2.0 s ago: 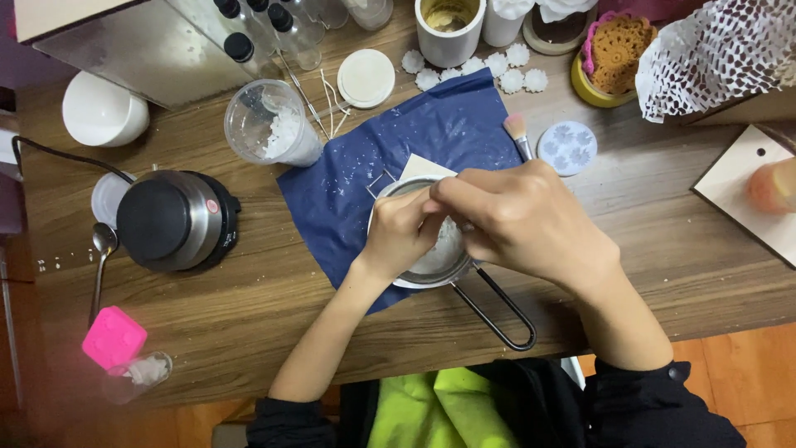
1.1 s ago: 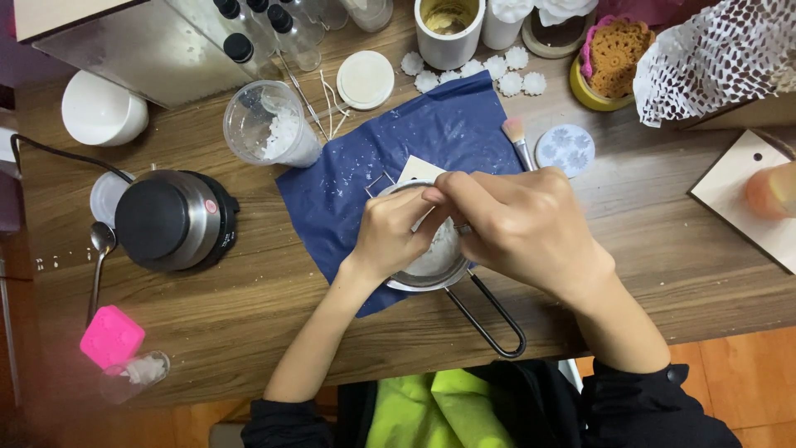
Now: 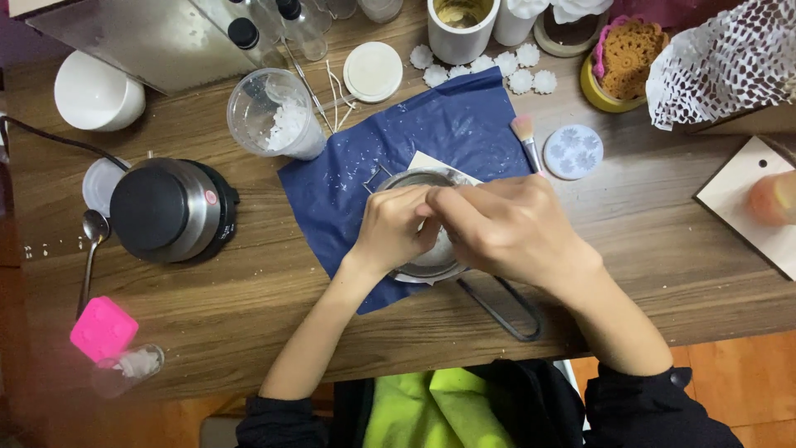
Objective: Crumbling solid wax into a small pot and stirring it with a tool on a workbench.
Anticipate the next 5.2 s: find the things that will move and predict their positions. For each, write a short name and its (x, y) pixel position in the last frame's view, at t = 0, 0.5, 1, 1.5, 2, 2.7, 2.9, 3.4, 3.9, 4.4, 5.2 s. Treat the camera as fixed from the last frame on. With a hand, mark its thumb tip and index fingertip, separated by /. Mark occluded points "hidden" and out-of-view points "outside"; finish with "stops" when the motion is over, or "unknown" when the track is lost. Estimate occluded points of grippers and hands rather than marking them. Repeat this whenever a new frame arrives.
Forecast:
metal strainer with black handle: (425, 228) (437, 228) (435, 227) (435, 227) (439, 228) (438, 226) (438, 224) (438, 220) (441, 224) (441, 221) (440, 217)
thin metal stirring spoon: (469, 203) (469, 181) (464, 180) (469, 180) (474, 181) (458, 180) (470, 180) (477, 190) (483, 199) (488, 206) (469, 208)
left hand: (445, 199)/(433, 216) (455, 192)/(457, 185) (451, 193)/(450, 194) (445, 187)/(440, 200) (457, 179)/(451, 184) (455, 184)/(444, 185) (457, 184)/(449, 181) (419, 183)/(420, 148) (424, 182)/(428, 144) stops
right hand: (468, 204)/(457, 221) (474, 190)/(489, 202) (491, 199)/(485, 209) (489, 198)/(485, 202) (462, 154)/(473, 174) (456, 168)/(456, 181) (456, 161)/(463, 179) (504, 176)/(492, 204) (468, 156)/(469, 167) (537, 207)/(531, 213) (507, 204)/(510, 218)

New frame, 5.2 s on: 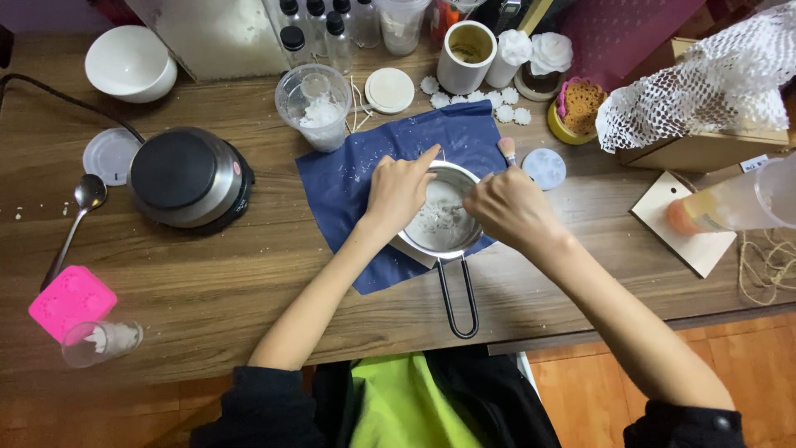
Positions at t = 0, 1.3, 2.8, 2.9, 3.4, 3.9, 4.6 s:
thin metal stirring spoon: (465, 205) (478, 199) (497, 187) (490, 189) (486, 198) (487, 199) (461, 201)
left hand: (431, 178)/(439, 149) (436, 214)/(436, 205) (446, 199)/(436, 200) (441, 204)/(439, 202) (446, 209)/(448, 208) (439, 200)/(454, 195) (429, 181)/(441, 167)
right hand: (497, 202)/(499, 214) (509, 195)/(507, 196) (496, 198)/(487, 201) (489, 196)/(483, 197) (489, 201)/(484, 206) (496, 197)/(496, 210) (468, 199)/(469, 214)

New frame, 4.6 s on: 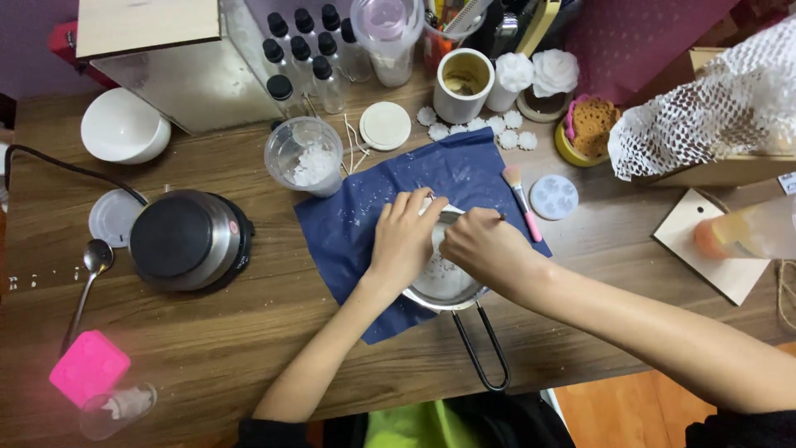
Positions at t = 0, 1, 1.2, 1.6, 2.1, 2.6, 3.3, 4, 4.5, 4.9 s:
thin metal stirring spoon: (466, 236) (494, 219) (496, 221) (473, 236) (504, 233) (508, 240) (492, 241) (488, 251) (478, 233) (485, 228)
left hand: (431, 217)/(443, 202) (433, 223)/(439, 211) (432, 224)/(438, 212) (428, 224)/(436, 207) (440, 236)/(445, 231) (444, 257)/(445, 252) (444, 260)/(442, 248) (446, 247)/(441, 252) (441, 242)/(456, 214) (450, 255)/(469, 210)
right hand: (473, 234)/(476, 250) (484, 228)/(490, 238) (481, 229)/(485, 239) (468, 233)/(464, 241) (499, 236)/(499, 252) (504, 244)/(502, 256) (482, 241)/(481, 256) (469, 254)/(475, 270) (477, 226)/(475, 239) (483, 222)/(471, 215)

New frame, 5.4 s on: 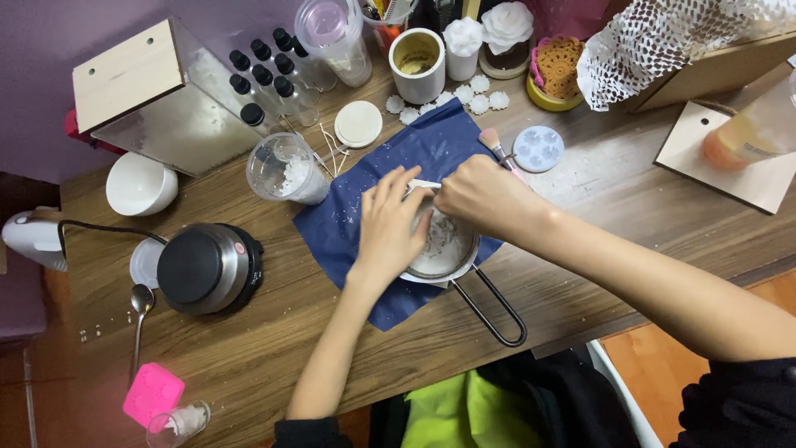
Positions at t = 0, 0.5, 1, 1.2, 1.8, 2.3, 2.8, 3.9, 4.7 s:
thin metal stirring spoon: (471, 189) (458, 206) (452, 202) (449, 209) (462, 196) (455, 199) (447, 206) (453, 216) (462, 206)
left hand: (427, 215)/(430, 197) (424, 228)/(441, 194) (418, 221)/(437, 197) (418, 220)/(433, 198) (414, 215)/(423, 196) (413, 215)/(426, 187) (413, 214)/(432, 170) (408, 210)/(434, 174) (435, 228)/(435, 216)
right hand: (466, 189)/(467, 204) (457, 198)/(458, 213) (446, 202)/(449, 209) (446, 206)/(448, 213) (459, 197)/(462, 210) (454, 198)/(458, 215) (449, 200)/(443, 190) (459, 212)/(458, 212) (471, 205)/(473, 209)

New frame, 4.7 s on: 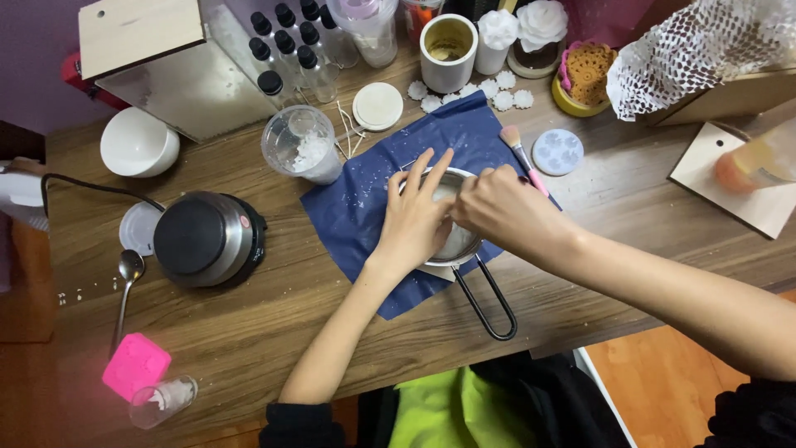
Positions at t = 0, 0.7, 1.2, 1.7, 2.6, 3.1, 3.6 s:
thin metal stirring spoon: (480, 200) (472, 199) (468, 214) (480, 211) (471, 206) (490, 204) (478, 192)
left hand: (446, 221)/(448, 208) (438, 213)/(441, 206) (438, 208)/(443, 202) (438, 207)/(441, 199) (441, 211)/(440, 202) (440, 213)/(439, 199) (443, 219)/(446, 202)
right hand: (489, 200)/(490, 205) (482, 193)/(483, 201) (479, 205)/(485, 214) (490, 209)/(488, 213) (503, 199)/(498, 205) (505, 209)/(496, 210) (505, 192)/(503, 197)

